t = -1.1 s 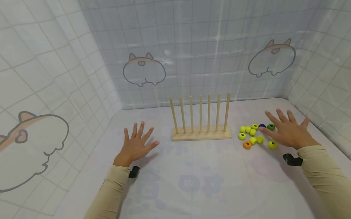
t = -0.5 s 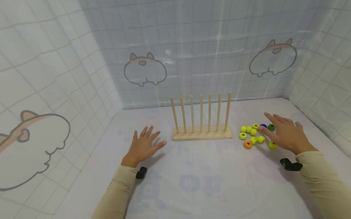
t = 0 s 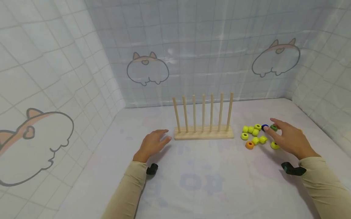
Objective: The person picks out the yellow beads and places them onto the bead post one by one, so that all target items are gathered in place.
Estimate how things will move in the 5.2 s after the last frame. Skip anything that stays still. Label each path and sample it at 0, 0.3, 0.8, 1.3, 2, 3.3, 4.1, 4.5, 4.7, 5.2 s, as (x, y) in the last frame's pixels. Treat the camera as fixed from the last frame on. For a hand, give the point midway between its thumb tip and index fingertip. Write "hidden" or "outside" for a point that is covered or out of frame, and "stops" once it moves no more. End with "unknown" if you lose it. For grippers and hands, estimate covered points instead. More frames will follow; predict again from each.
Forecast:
left hand: (164, 135) (168, 134) (173, 131) stops
right hand: (266, 125) (269, 126) (275, 132) (274, 136) (271, 142) (270, 144) (272, 140) stops

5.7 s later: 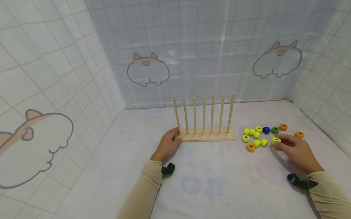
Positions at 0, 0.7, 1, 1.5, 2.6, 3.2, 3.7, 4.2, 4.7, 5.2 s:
yellow bead: (276, 141) (271, 138) (270, 137) (268, 134) (255, 117) (251, 113) (248, 109) (245, 102) (244, 99) (242, 98)
right hand: (272, 140) (266, 138) (266, 137) (263, 133) (251, 115) (246, 111) (243, 107) (240, 101) (239, 97) (238, 96)

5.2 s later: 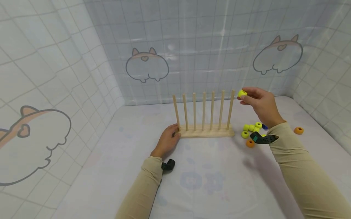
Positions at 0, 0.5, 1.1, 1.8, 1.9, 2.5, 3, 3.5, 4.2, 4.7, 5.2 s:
yellow bead: (242, 94) (241, 91) (238, 88) (237, 87) (237, 87) (236, 87) (234, 88) (234, 88) (234, 89) (233, 89) (233, 92)
right hand: (238, 92) (236, 89) (233, 86) stops

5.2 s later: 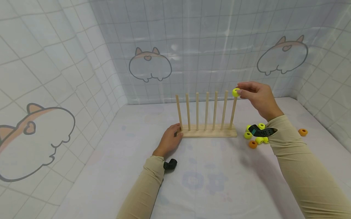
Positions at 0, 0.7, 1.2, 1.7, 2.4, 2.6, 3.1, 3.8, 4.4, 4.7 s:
yellow bead: (236, 92) (230, 128) stops
right hand: (234, 88) (241, 93) (249, 105) (253, 111) (259, 120) (261, 121) (267, 124) (267, 131) (264, 137) (263, 138)

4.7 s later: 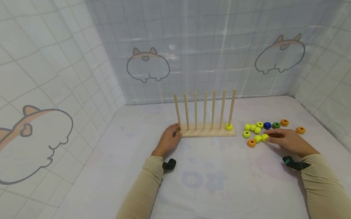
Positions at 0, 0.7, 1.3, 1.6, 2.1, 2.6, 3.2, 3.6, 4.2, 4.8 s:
yellow bead: (265, 137) (266, 135) (268, 130) (268, 130) (268, 129) (268, 128) (267, 128) (266, 127) (261, 124) (259, 120)
right hand: (262, 137) (264, 135) (266, 131) (267, 130) (267, 128) (266, 129) (266, 127) (264, 126) (258, 124) (255, 118)

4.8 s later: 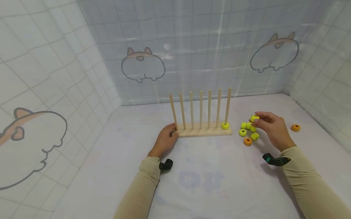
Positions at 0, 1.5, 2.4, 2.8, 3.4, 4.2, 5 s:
yellow bead: (254, 119) (244, 100) (241, 94) (240, 91) (237, 87) (234, 85) (232, 85)
right hand: (251, 117) (240, 99) (236, 91) (236, 89) (232, 84) (230, 82) (227, 83)

